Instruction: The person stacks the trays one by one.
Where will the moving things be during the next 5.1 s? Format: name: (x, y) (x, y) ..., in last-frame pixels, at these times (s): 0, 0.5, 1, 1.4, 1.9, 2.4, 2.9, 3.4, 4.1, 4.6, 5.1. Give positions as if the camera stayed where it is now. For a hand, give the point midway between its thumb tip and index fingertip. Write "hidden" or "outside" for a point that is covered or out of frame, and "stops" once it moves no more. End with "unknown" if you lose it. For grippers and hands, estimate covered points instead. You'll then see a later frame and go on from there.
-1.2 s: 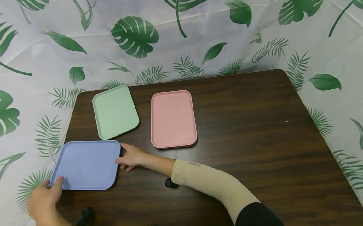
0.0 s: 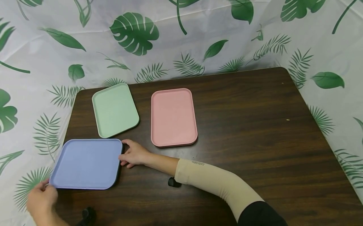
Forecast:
blue plastic tray: (87, 164) (85, 163) (88, 157) (99, 148) (118, 137) (136, 124) (150, 117) (162, 115) (169, 115) (171, 116) (172, 116)
left hand: (52, 182) (47, 179) (48, 170) (60, 157) (79, 135) (100, 115) (118, 100) (133, 91) (148, 86) (152, 89) (153, 91)
right hand: (121, 149) (122, 148) (128, 143) (137, 138) (155, 134) (171, 130) (184, 129) (192, 133) (193, 140) stops

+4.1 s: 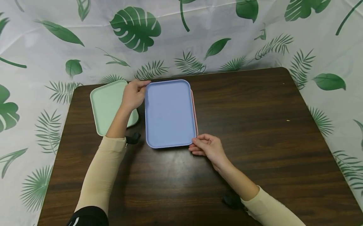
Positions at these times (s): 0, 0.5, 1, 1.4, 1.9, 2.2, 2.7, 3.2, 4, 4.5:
left hand: (149, 84) (152, 87) (153, 89) (154, 89) (154, 89) (154, 90) (154, 90) (152, 92) (124, 111) (92, 121)
right hand: (194, 140) (195, 139) (196, 138) (196, 139) (197, 138) (196, 138) (197, 138) (197, 138) (200, 127) (172, 118)

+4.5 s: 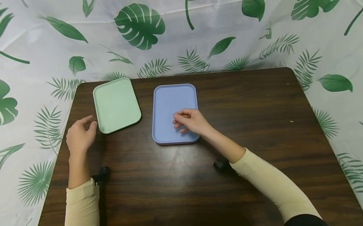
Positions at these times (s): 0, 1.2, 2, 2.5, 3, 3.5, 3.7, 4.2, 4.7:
light green plastic tray: (117, 105) (116, 105) (117, 105) (117, 105) (116, 105) (115, 102) (115, 101) (121, 97) (133, 95)
left hand: (95, 118) (103, 124) (103, 126) (103, 127) (102, 127) (100, 126) (100, 125) (105, 123) (116, 120)
right hand: (175, 117) (138, 114) (137, 112) (137, 112) (138, 109) (141, 107) (142, 106) (148, 107) (160, 107)

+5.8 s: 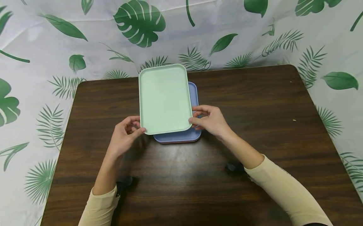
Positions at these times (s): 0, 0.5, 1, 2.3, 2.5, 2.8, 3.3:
light green plastic tray: (166, 99) (173, 104) (175, 108) stops
left hand: (145, 123) (153, 126) (155, 129) (158, 129) stops
right hand: (191, 115) (197, 121) (199, 124) stops

